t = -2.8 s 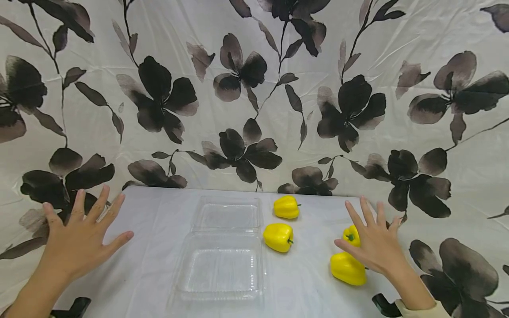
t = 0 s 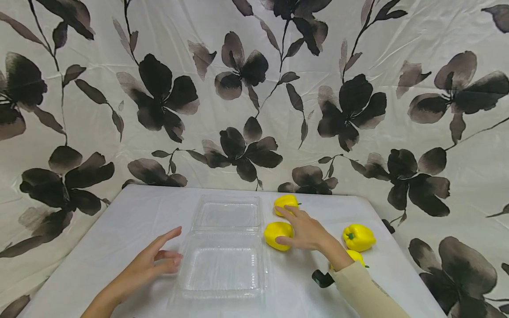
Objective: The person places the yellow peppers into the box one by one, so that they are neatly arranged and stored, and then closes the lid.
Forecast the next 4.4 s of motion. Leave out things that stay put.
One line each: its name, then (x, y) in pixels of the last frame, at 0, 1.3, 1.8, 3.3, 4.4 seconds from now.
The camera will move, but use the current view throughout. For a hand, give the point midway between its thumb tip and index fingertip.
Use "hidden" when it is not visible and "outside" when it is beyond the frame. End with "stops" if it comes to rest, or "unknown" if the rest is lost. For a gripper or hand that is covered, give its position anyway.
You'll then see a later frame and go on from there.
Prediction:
left hand: (176, 243) (177, 258) (177, 261) stops
right hand: (268, 222) (264, 228) (267, 232) (269, 236) (273, 231)

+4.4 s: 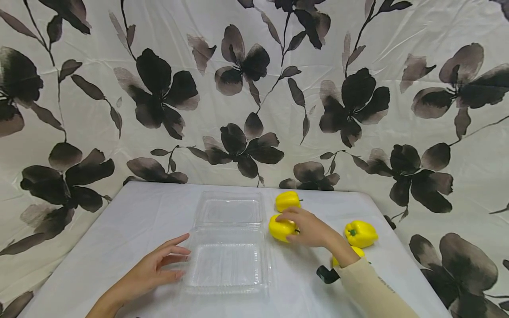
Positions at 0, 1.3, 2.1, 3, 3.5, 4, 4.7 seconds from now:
yellow bell pepper: (282, 228) (240, 225) (216, 238) (209, 246) (207, 247) stops
right hand: (275, 227) (233, 225) (210, 236) (202, 244) (201, 246) stops

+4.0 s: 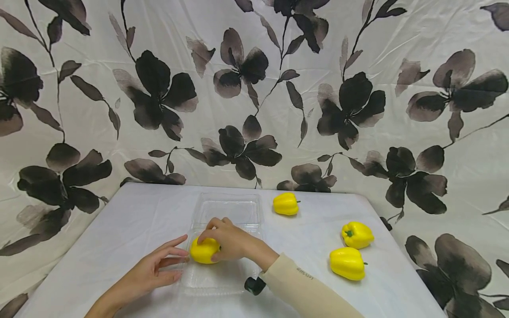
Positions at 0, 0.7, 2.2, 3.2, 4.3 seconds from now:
right hand: (199, 249) (199, 251) (223, 232) (277, 225) (326, 247)

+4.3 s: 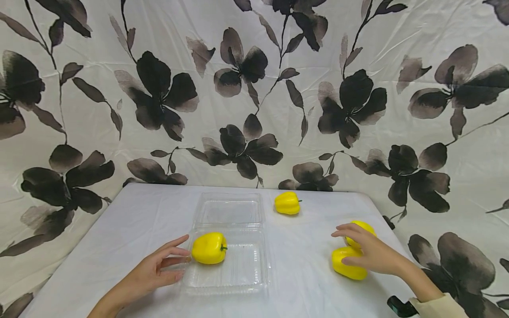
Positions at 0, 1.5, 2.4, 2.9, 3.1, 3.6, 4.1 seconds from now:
yellow bell pepper: (349, 263) (350, 263) (335, 257) (309, 247) (299, 244) (279, 242) (261, 247)
right hand: (327, 246) (339, 260) (325, 254) (301, 244) (291, 242) (271, 240) (254, 245)

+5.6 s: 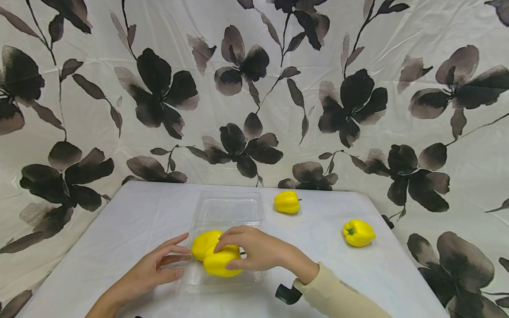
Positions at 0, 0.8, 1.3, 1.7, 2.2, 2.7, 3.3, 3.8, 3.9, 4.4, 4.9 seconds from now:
yellow bell pepper: (223, 261) (209, 268) (205, 268) stops
right hand: (215, 257) (201, 264) (197, 264) (196, 265) (195, 265) (196, 269) stops

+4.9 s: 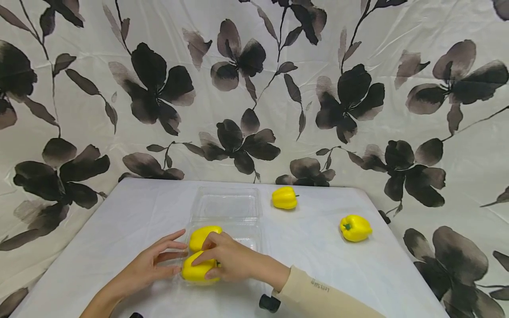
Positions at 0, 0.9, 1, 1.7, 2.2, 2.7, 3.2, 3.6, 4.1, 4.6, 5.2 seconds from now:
right hand: (194, 269) (196, 268) (196, 268) (206, 256) (223, 239) (239, 220) (252, 204) (263, 198) (272, 195) (277, 195) (278, 195)

